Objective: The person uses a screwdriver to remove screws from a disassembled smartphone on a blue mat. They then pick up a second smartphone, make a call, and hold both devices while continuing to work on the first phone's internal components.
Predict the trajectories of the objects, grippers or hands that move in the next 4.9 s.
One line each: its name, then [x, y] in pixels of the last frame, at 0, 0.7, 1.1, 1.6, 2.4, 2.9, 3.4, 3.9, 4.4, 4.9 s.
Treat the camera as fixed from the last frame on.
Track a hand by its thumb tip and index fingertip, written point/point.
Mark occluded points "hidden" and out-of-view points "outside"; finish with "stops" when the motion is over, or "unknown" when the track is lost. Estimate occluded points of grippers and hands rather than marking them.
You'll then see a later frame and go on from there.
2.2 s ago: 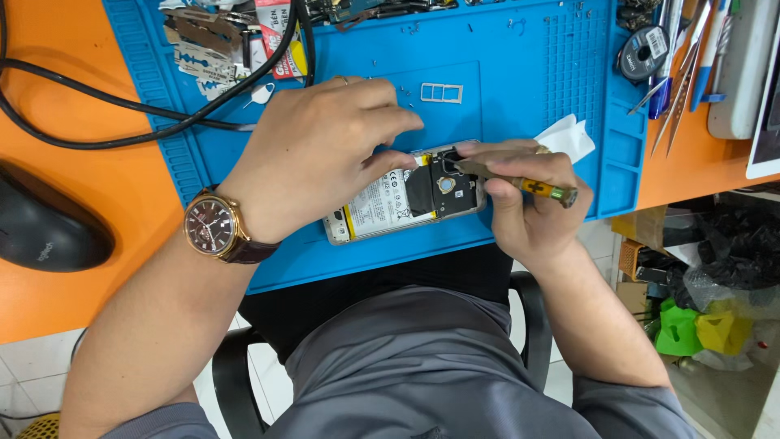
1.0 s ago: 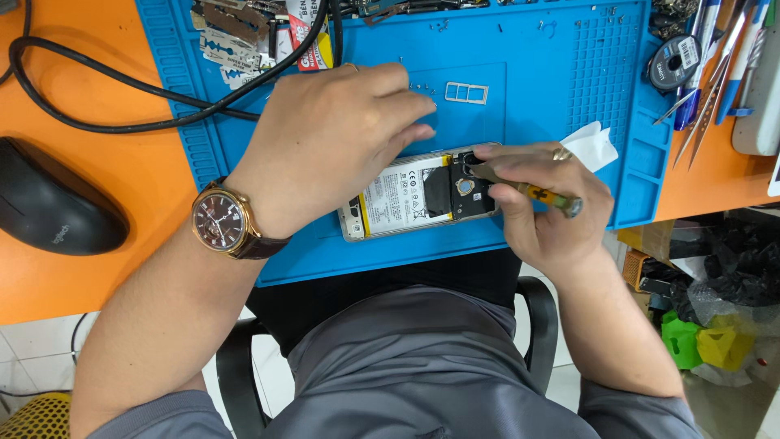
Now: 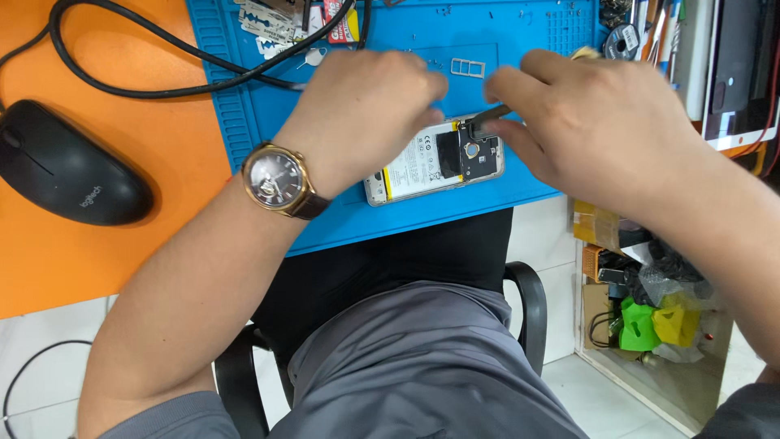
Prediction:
yellow-handled precision screwdriver: [514, 107] [525, 112] [585, 41] [543, 12] [556, 183] [545, 191] hidden hidden hidden hidden
left hand: [439, 117]/[410, 119] [441, 151]/[428, 117] [451, 141]/[416, 75] [423, 90]/[397, 63] [439, 82]/[412, 62] [440, 83]/[416, 62] [444, 85]/[420, 67] [453, 184]/[434, 152] [454, 180]/[426, 155] [455, 179]/[426, 156]
right hand: [495, 129]/[509, 102] [495, 126]/[522, 114] [546, 51]/[566, 38] [527, 16]/[519, 20] [539, 193]/[549, 184] [526, 199]/[535, 189] [506, 172]/[516, 171] [566, 166]/[530, 181] [489, 189]/[543, 192] [500, 187]/[538, 196]

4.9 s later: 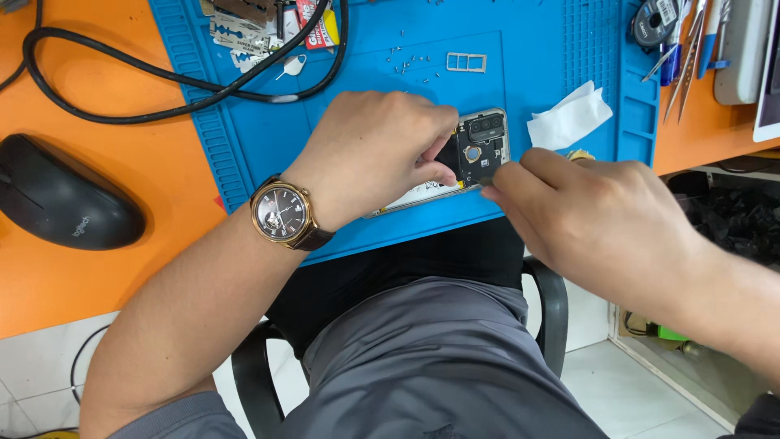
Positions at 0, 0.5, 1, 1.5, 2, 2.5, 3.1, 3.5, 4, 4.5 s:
yellow-handled precision screwdriver: hidden [514, 184] [545, 18] [540, 8] [559, 80] [552, 81] [543, 136] [540, 141] [537, 148] [544, 77]
left hand: [453, 185]/[418, 164] [455, 187]/[421, 164] [384, 2]/[330, 29] [400, 26]/[359, 46] [438, 116]/[403, 126] [434, 116]/[400, 127] [439, 116]/[407, 126] [429, 109]/[394, 124] [430, 116]/[396, 128] [403, 19]/[378, 36]
right hand: [498, 198]/[539, 209] [503, 197]/[528, 195] [525, 26]/[516, 30] [522, 18]/[522, 17] [548, 77]/[545, 94] [537, 76]/[530, 104] [518, 148]/[521, 127] [507, 146]/[587, 167] [550, 144]/[550, 157] [505, 83]/[516, 79]

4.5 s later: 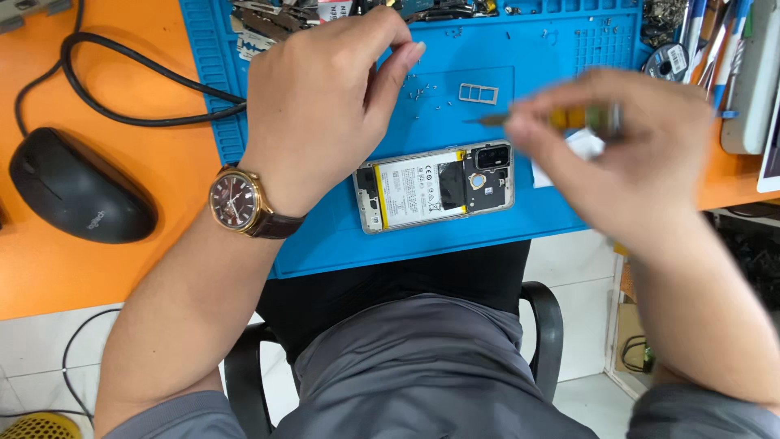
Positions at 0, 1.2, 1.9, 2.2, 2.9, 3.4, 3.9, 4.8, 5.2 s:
yellow-handled precision screwdriver: [548, 118] [560, 162] [557, 156] [562, 151] [529, 137] hidden hidden hidden outside
opened smartphone with exposed battery: [434, 187] [434, 187] [434, 187] [434, 187] [444, 183] [449, 177] [446, 172] [465, 56] outside
left hand: [418, 53]/[394, 66] [430, 71]/[408, 77] [430, 71]/[407, 78] [449, 74]/[427, 77] [450, 219]/[443, 149] [453, 212]/[443, 146] [451, 207]/[438, 140] [499, 133]/[539, 22] outside
right hand: [511, 121]/[521, 118] [540, 171]/[545, 154] [528, 167]/[539, 148] [529, 159]/[532, 128] [513, 143]/[553, 136] [514, 143]/[526, 133] [514, 121]/[552, 130] unknown

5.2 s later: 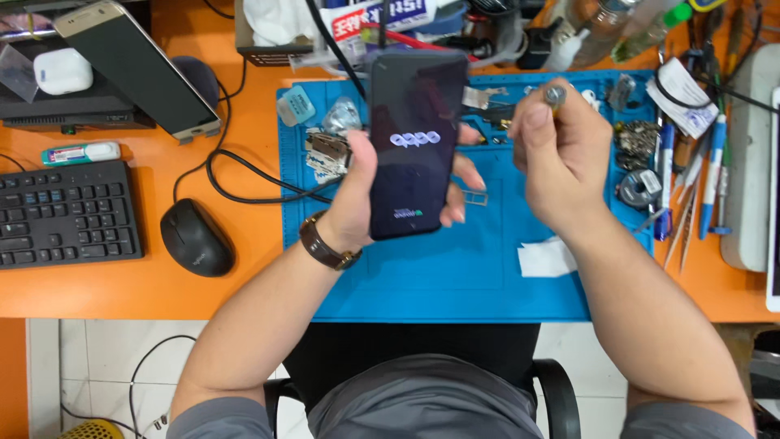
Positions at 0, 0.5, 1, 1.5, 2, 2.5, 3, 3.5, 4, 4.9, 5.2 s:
yellow-handled precision screwdriver: [551, 102] [606, 110] [486, 198] [476, 208] [404, 280] [392, 272] [393, 273] [395, 274] [396, 272] hidden hidden
opened smartphone with exposed battery: [414, 144] [366, 142] [410, 273] [407, 272] [393, 277] [381, 278] [380, 278] [379, 279] [378, 279] [390, 282] [382, 281]
left hand: [353, 140]/[476, 141] [339, 192]/[414, 127] [428, 314]/[422, 250] [430, 311]/[420, 250] [367, 297]/[333, 251] [363, 294]/[336, 251] [362, 295]/[335, 251] [361, 294]/[334, 251] [361, 293]/[335, 252] [362, 297]/[338, 254] [360, 300]/[336, 255]
right hand: [543, 110]/[522, 143] [634, 103]/[583, 107] [473, 200]/[481, 195] [463, 212]/[473, 205] [390, 287]/[397, 270] [379, 279]/[388, 261] [381, 278]/[389, 263] [382, 280]/[391, 264] [384, 279]/[392, 261] [368, 251]/[369, 261] [354, 255]/[379, 262]

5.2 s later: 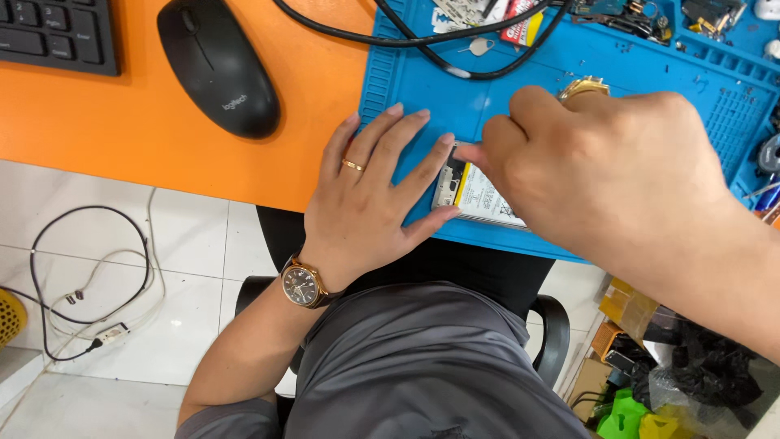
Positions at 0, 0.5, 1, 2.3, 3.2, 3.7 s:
yellow-handled precision screwdriver: hidden hidden hidden [654, 104] [497, 220] [500, 199]
opened smartphone with exposed battery: [509, 191] [507, 190] [511, 192] [525, 188] [509, 188] [504, 188]
right hand: [486, 149]/[532, 165] [496, 154]/[524, 155] [548, 148]/[527, 166] [634, 107]/[640, 100] [480, 218]/[488, 207] [467, 195]/[464, 182]

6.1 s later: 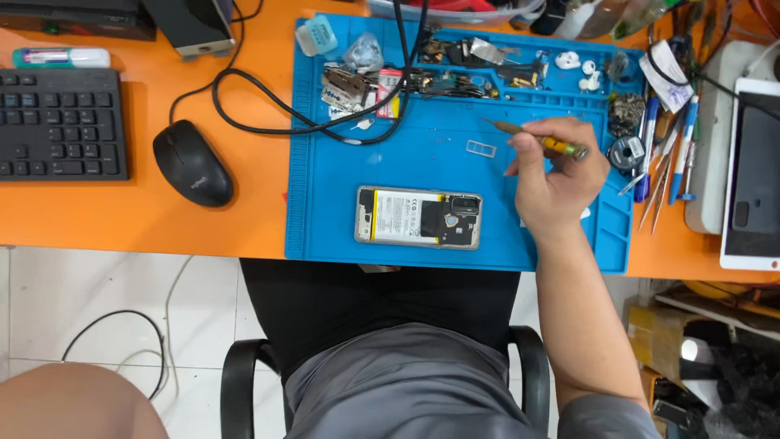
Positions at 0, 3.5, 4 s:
yellow-handled precision screwdriver: [540, 140] [571, 119] hidden
right hand: [521, 137]/[531, 133] [554, 146]/[549, 157] unknown

